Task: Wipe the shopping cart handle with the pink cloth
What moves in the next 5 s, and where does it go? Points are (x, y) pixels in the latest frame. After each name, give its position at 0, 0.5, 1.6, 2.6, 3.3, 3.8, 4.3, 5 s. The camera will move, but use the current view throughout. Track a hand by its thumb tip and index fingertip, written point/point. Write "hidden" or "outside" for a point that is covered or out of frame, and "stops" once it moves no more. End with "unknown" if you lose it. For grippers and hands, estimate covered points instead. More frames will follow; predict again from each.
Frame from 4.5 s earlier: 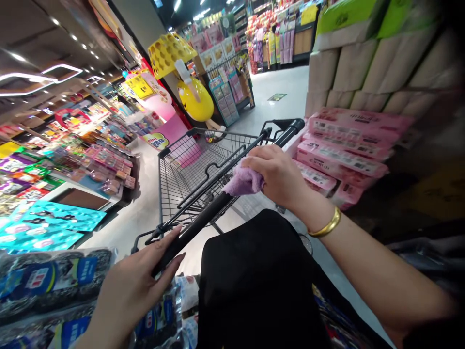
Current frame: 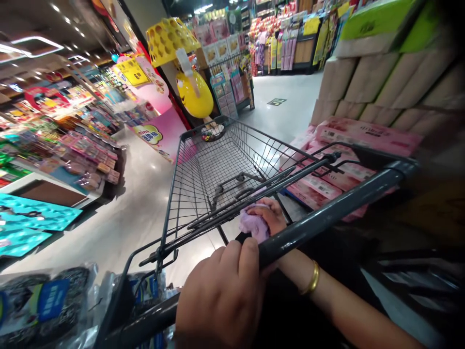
pink cloth: (254, 224) hidden (334, 231) (318, 230) (259, 239) (266, 229) (215, 238) (203, 225)
dark wire shopping cart: (229, 184) (221, 193) (225, 215) (205, 201) (179, 193) (178, 187) (171, 181) (175, 178)
left hand: (266, 264)/(254, 243) (272, 271)/(256, 254) (274, 254)/(273, 238) (197, 245)/(194, 252) (177, 223)/(184, 215) (234, 215)/(241, 215) (173, 227)/(188, 231) (182, 246)/(185, 238)

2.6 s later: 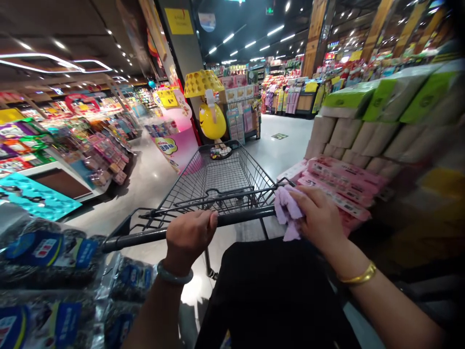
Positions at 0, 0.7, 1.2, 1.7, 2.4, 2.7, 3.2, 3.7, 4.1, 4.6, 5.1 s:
pink cloth: (288, 210) (253, 213) (258, 207) (225, 213) (217, 206) (213, 209) (209, 205) (224, 191) (215, 198) (227, 194) (229, 196)
dark wire shopping cart: (222, 189) (210, 180) (209, 176) (204, 173) (205, 172) (206, 174) (201, 178) (203, 179) (203, 184) (201, 187) (205, 186)
left hand: (214, 214)/(208, 223) (205, 197)/(206, 197) (240, 197)/(244, 202) (201, 200)/(207, 208) (204, 214)/(204, 212) (196, 216)/(196, 197) (191, 209)/(188, 201) (210, 212)/(205, 195) (198, 208)/(194, 202) (204, 203)/(204, 201) (209, 200)/(210, 202)
right hand: (295, 206)/(283, 191) (261, 208)/(248, 200) (264, 198)/(255, 188) (232, 206)/(216, 198) (223, 205)/(210, 196) (220, 208)/(208, 196) (216, 203)/(202, 199) (228, 188)/(221, 185) (223, 196)/(212, 192) (231, 196)/(222, 188) (238, 195)/(229, 187)

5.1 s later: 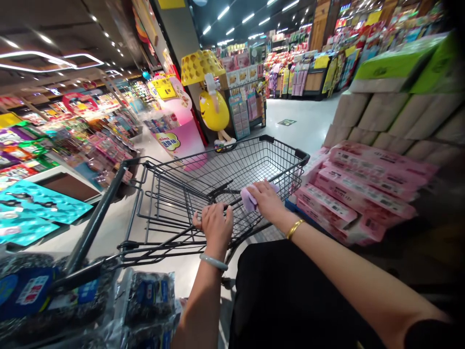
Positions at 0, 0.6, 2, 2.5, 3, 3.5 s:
pink cloth: (248, 199) (268, 200) (268, 205) (289, 208) (293, 205) (288, 235)
dark wire shopping cart: (219, 189) (218, 193) (224, 187) (231, 183) stops
left hand: (227, 207)/(228, 208) (216, 209)/(217, 214) (249, 200)/(251, 196) (259, 194)/(263, 199) (250, 192)/(251, 199) (269, 202)/(273, 207)
right hand: (259, 197)/(248, 188) (274, 198)/(260, 189) (278, 203)/(266, 192) (292, 200)/(281, 192) (304, 206)/(294, 196) (298, 228)/(282, 218)

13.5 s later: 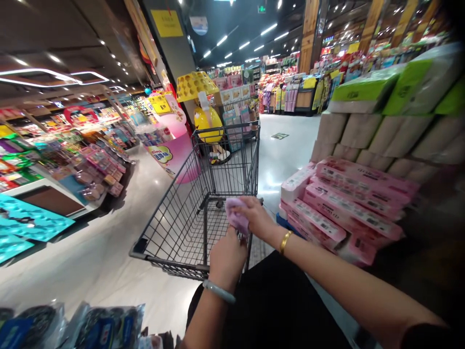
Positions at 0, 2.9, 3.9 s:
dark wire shopping cart: (209, 206) (213, 193) (216, 191)
left hand: (241, 236)/(232, 226) (242, 188)/(238, 190) (241, 189)/(237, 193)

